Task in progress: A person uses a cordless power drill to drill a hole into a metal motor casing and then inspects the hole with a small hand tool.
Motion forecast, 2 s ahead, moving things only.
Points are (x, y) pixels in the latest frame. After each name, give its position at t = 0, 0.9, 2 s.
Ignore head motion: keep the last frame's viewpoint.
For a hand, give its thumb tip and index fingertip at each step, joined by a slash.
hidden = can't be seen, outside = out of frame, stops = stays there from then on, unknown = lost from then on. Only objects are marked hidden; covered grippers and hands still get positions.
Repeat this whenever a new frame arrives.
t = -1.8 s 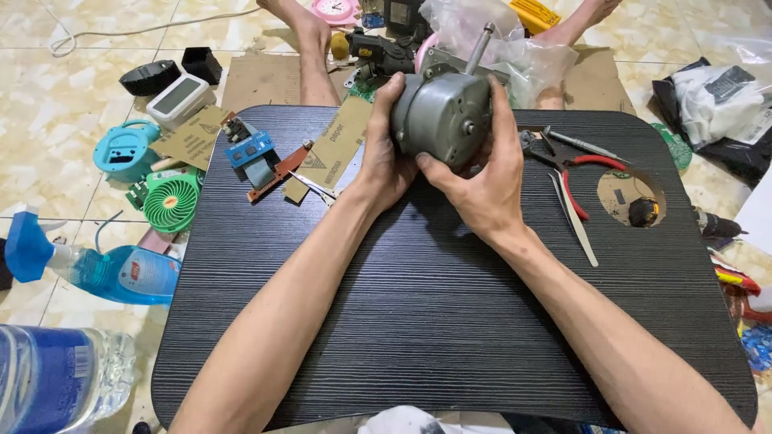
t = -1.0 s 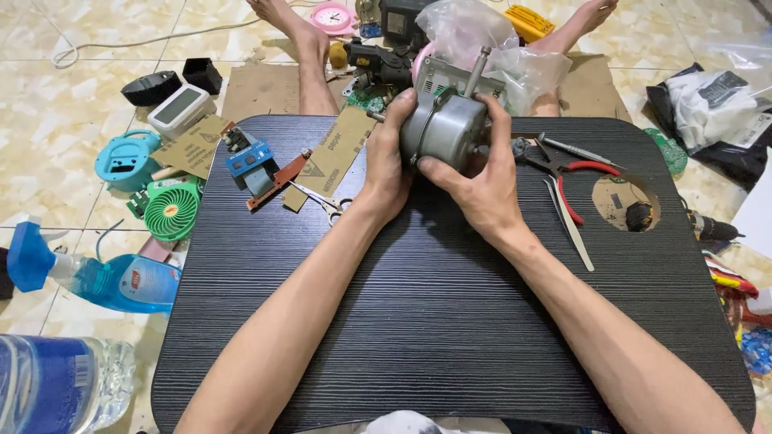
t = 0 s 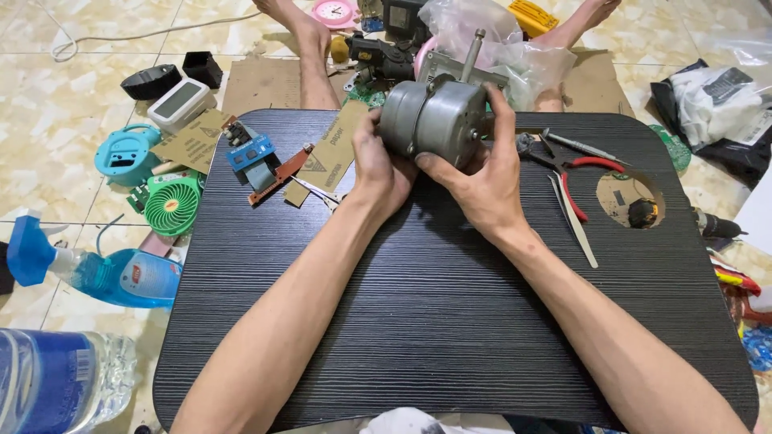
left hand: (372, 110)/(395, 111) (384, 102)/(410, 104) (449, 105)/(387, 113)
right hand: (423, 164)/(487, 85) (431, 161)/(490, 85) (461, 142)/(472, 115)

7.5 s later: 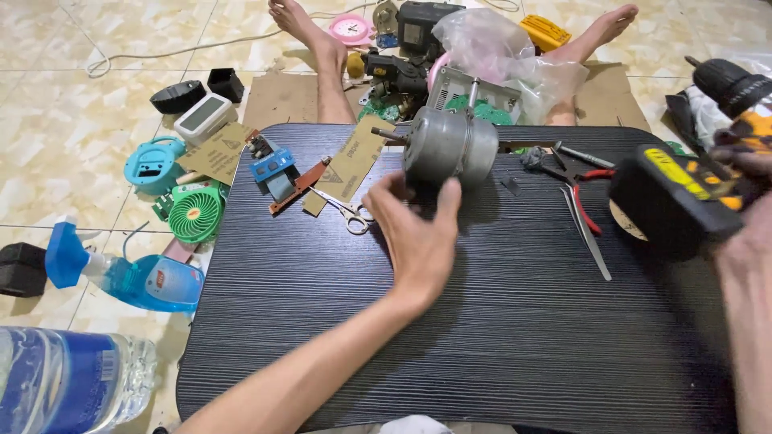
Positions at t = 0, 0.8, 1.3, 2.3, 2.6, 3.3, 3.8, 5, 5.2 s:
gray metal electric motor: (450, 147) (450, 147) (450, 147) (450, 147) (449, 153) (375, 141) (355, 117) (371, 131) (372, 132)
yellow and black cordless drill: (724, 163) (643, 152) (640, 163) (558, 154) (554, 160) (553, 174) (540, 184) stops
left hand: (461, 183)/(407, 174) (635, 167)/(615, 120) (569, 138)/(567, 124) (437, 161)/(370, 146) (464, 141)/(409, 147) (344, 114)/(350, 127) (300, 104)/(323, 111) (323, 105)/(340, 115) (322, 105)/(339, 115)
right hand: (738, 158)/(737, 137) (667, 173)/(660, 159) (669, 179)/(639, 148) (565, 168)/(524, 133) (568, 142)/(521, 139) (564, 155)/(512, 153) (561, 146)/(508, 159) (534, 150)/(498, 156) (532, 158)/(498, 159)

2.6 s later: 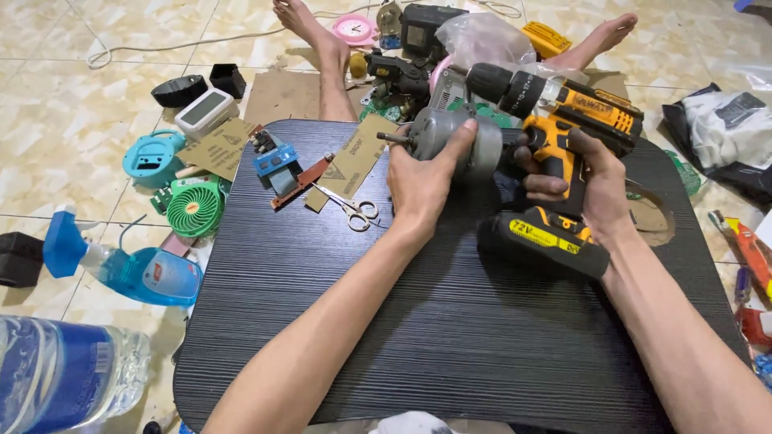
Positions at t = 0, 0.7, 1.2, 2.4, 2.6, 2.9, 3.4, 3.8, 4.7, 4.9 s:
gray metal electric motor: (456, 143) (383, 130) (363, 105) (379, 120) (380, 121) (381, 116) stops
yellow and black cordless drill: (560, 154) (559, 167) (545, 178) (543, 182) (544, 182) (545, 181) (547, 183) (551, 181) (542, 184) (541, 184)
left hand: (471, 132)/(414, 139) (352, 103)/(356, 118) (308, 91)/(330, 100) (331, 93)/(346, 105) (330, 93)/(345, 105) (330, 88)/(345, 102) (333, 80)/(347, 97) (334, 77)/(349, 99) stops
right hand: (575, 136)/(527, 132) (570, 148)/(519, 146) (567, 140)/(514, 151) (540, 143)/(503, 149) (538, 152)/(503, 153) (537, 163)/(507, 159) (545, 167)/(506, 156) (549, 168)/(507, 155) (538, 168)/(505, 164) (535, 169)/(506, 167)

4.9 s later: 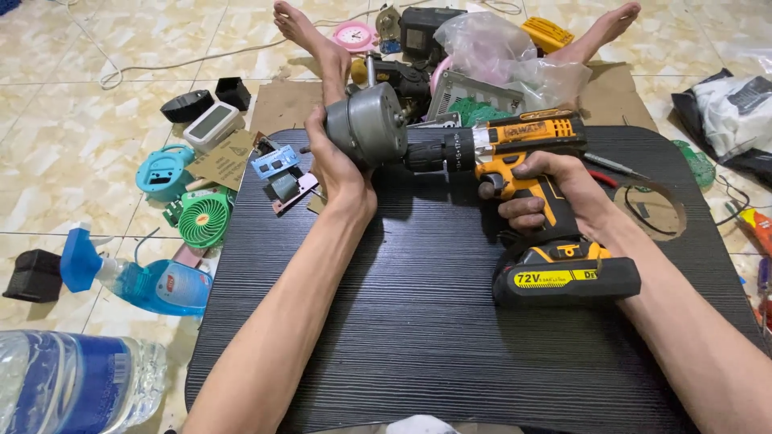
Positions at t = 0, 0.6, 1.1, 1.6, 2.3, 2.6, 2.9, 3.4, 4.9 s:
gray metal electric motor: (365, 125) (363, 125) (362, 124) (363, 125) (363, 127) (362, 129) (363, 129) (364, 130) (336, 107)
left hand: (318, 91)/(339, 115) (319, 91)/(338, 115) (319, 93)/(337, 121) (318, 94)/(337, 120) (318, 97)/(336, 119) (316, 100)/(334, 119) (316, 101)/(334, 120) (325, 92)/(346, 111) (282, 100)/(323, 111)
right hand: (523, 171)/(494, 170) (515, 174)/(485, 165) (515, 178)/(485, 169) (515, 177)/(486, 168) (516, 176)/(485, 167) (514, 176)/(491, 170) (514, 176)/(497, 171) (500, 177)/(481, 169) (535, 149)/(500, 163)

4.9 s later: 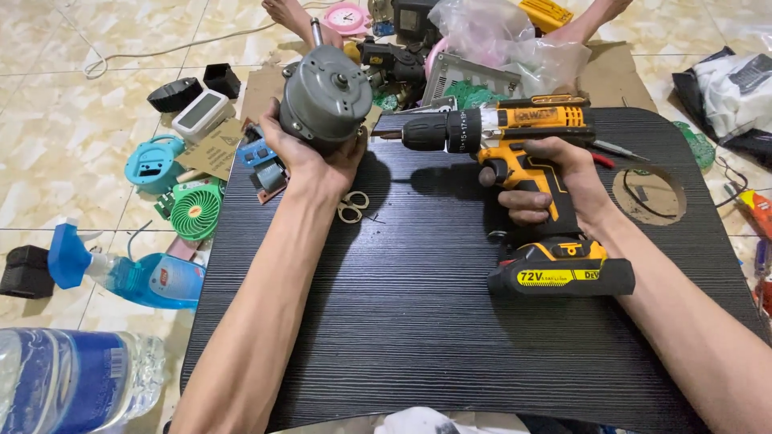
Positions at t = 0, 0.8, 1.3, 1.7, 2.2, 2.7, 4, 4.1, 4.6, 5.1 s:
gray metal electric motor: (326, 96) (340, 105) (336, 99) (347, 104) (346, 109) (366, 117) (360, 102) (360, 99) (335, 89) (336, 90)
yellow and black cordless drill: (531, 176) (530, 178) (533, 177) (536, 178) (524, 190) (527, 187) (532, 180) stops
left hand: (269, 91)/(313, 101) (291, 78)/(326, 97) (292, 85)/(333, 98) (297, 78)/(317, 94) (305, 80)/(323, 94) (339, 87)/(334, 110) (311, 76)/(335, 73) (310, 78)/(333, 76) (293, 89)/(328, 89) (290, 91)/(330, 87)
right hand: (532, 136)/(495, 152) (537, 144)/(490, 143) (542, 150)/(491, 138) (545, 153)/(491, 142) (527, 172)/(479, 158) (529, 173)/(483, 156) (538, 169)/(488, 158) stops

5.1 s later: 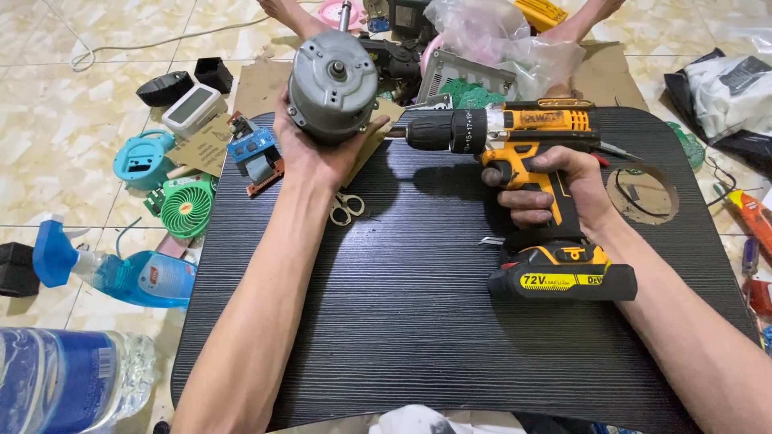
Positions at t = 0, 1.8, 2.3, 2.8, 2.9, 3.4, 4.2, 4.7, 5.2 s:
gray metal electric motor: (333, 84) (417, 141) (411, 138) stops
left hand: (286, 84)/(326, 80) (408, 106)/(331, 106) (344, 115)/(322, 110) (314, 123)/(308, 101) (327, 133)/(313, 102) (325, 142)/(306, 111) (333, 151)/(317, 123) (337, 140)/(321, 121) (335, 137)/(322, 121)

